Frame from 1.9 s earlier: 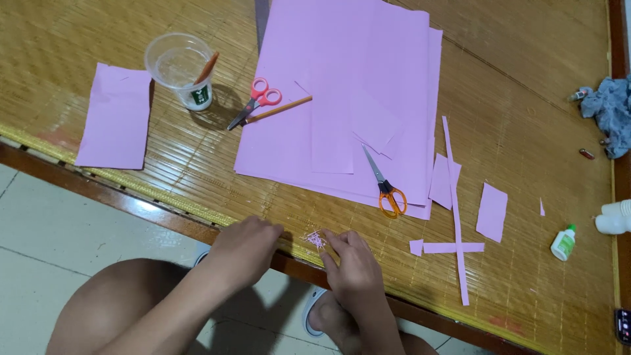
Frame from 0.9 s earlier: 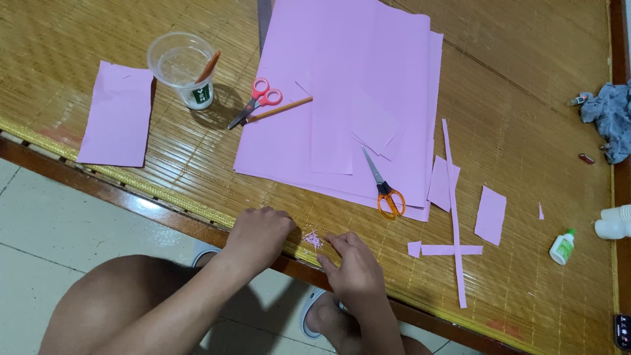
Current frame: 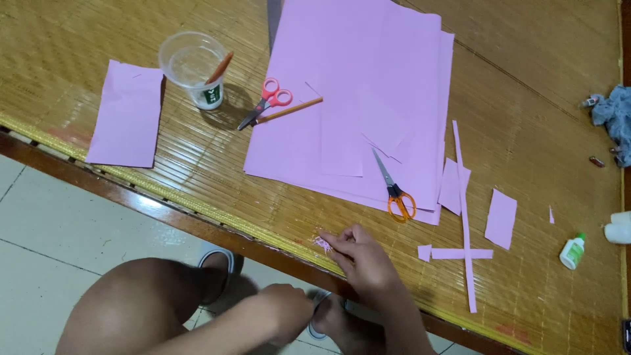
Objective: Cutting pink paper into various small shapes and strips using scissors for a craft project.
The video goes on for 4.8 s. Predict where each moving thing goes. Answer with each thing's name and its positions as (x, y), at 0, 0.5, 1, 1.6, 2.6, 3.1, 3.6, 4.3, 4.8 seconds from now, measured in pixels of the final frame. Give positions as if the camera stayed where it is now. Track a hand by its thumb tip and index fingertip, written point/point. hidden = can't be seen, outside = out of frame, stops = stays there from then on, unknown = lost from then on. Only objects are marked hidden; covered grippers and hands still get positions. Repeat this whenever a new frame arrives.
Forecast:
bunch of thin pink paper shreds: (322, 243) (319, 240) (314, 240) hidden hidden hidden (285, 349) stops
right hand: (331, 252)/(320, 232) (329, 245)/(314, 238) (320, 242)/(324, 247) (319, 312)/(332, 331) (299, 351)/(300, 347) (298, 347)/(302, 348) (293, 348)/(295, 343) (295, 349)/outside (299, 352)/outside

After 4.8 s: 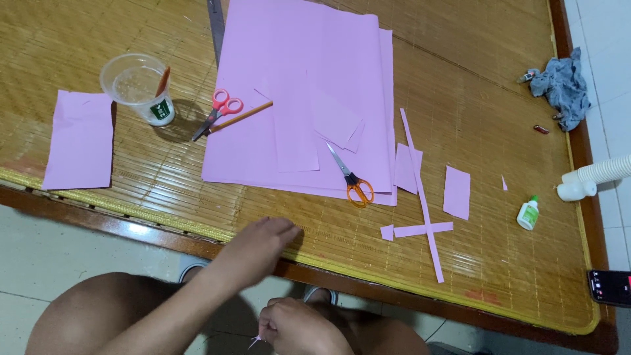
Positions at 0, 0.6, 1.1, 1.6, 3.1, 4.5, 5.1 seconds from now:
bunch of thin pink paper shreds: (256, 339) (255, 339) (255, 339) (256, 338) (261, 335) hidden outside
left hand: (269, 248)/(301, 228) (284, 237)/(296, 227) (277, 238)/(298, 220) (294, 238)/(303, 220) (297, 249)/(298, 232) (315, 278)/(314, 242) (300, 270)/(304, 239)
right hand: (270, 338)/(270, 342) (267, 336)/(271, 338) (265, 335)/(266, 338) (269, 333)/(268, 337) (279, 329)/(275, 337) outside outside

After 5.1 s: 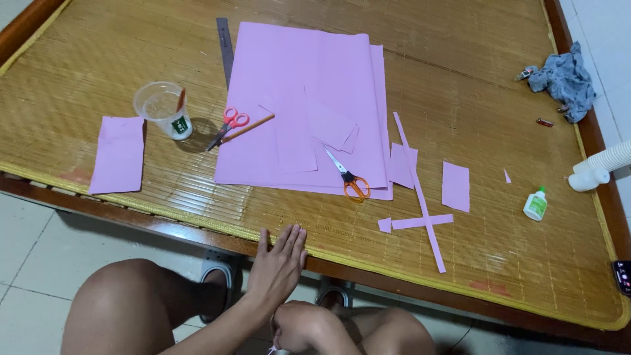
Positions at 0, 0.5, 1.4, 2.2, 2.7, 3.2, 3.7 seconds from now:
bunch of thin pink paper shreds: (273, 350) hidden hidden (279, 305) (274, 305) hidden hidden
left hand: (302, 257)/(304, 229) (303, 259)/(307, 231) (262, 295)/(261, 303) (250, 295)/(254, 296) (268, 310)/(273, 299) (260, 300)/(263, 308) (254, 298)/(256, 296)
right hand: (283, 340)/(283, 344) outside/(281, 350) (287, 308)/(289, 307) (280, 303)/(282, 310) (278, 303)/(277, 307) (286, 301)/(279, 308) (278, 305)/(274, 311)

